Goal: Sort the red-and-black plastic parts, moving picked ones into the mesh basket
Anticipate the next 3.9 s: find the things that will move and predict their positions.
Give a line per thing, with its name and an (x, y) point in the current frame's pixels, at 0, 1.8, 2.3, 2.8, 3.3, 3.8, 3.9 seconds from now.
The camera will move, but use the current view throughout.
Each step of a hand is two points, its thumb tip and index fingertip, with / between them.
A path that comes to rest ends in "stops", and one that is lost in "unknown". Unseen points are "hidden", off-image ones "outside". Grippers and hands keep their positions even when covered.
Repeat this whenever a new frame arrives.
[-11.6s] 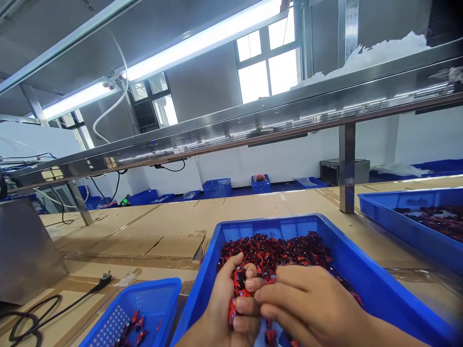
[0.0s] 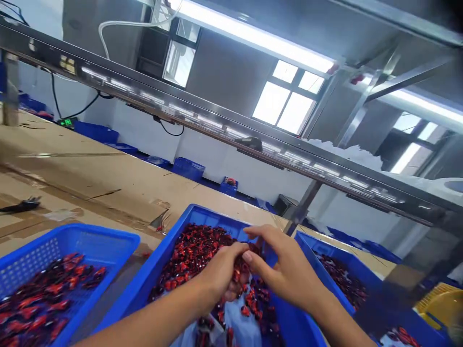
handful of red-and-black plastic parts: (239, 273) (247, 280) (248, 286) (247, 295) (256, 287) (244, 281) (241, 283)
small bunch of red-and-black plastic parts: hidden hidden hidden (267, 262) (282, 271) (295, 279) (286, 287)
left hand: (250, 243)/(253, 268) (251, 240)/(252, 280) (252, 252)/(253, 286) (256, 261)/(260, 289) (265, 278)/(293, 280) (254, 265)/(264, 255) (252, 265)/(260, 255)
right hand: (247, 254)/(244, 238) (261, 279)/(247, 261) (250, 281)/(246, 279) (261, 261)/(256, 262) (273, 245)/(268, 260) (269, 273)/(270, 273) (260, 290)/(264, 279)

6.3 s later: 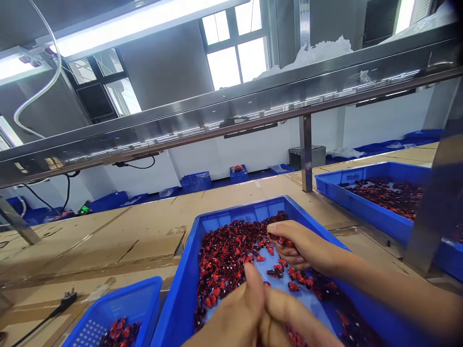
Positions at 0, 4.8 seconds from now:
right hand: (267, 227)/(285, 247) (246, 270)/(252, 268)

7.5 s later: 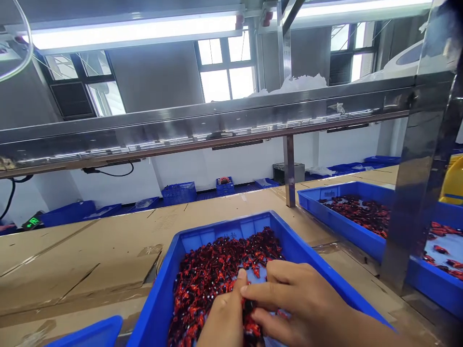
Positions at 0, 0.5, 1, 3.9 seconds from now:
handful of red-and-black plastic parts: (250, 323) (239, 310) (244, 320) (246, 323)
left hand: (252, 267)/(263, 313) (245, 263)/(250, 301) (243, 265)/(254, 310) (236, 262)/(257, 296)
right hand: (260, 303)/(243, 295) (279, 254)/(276, 269) (257, 343)/(240, 311) outside/(242, 345)

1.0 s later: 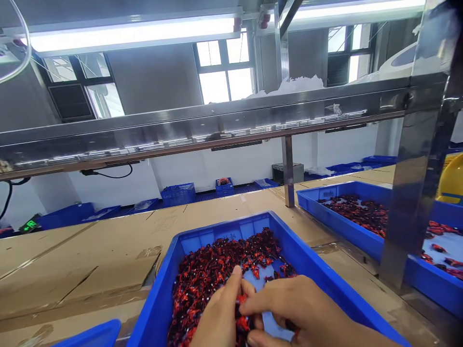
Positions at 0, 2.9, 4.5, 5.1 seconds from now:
handful of red-and-black plastic parts: (243, 321) (245, 324) (242, 338) (244, 345)
small bunch of red-and-black plastic parts: hidden hidden (278, 298) (287, 336)
left hand: (243, 266)/(254, 311) (235, 263)/(256, 297) (216, 261)/(266, 319) (210, 272)/(263, 297)
right hand: (256, 344)/(239, 312) outside/(241, 346) (260, 297)/(255, 313) outside/(242, 341)

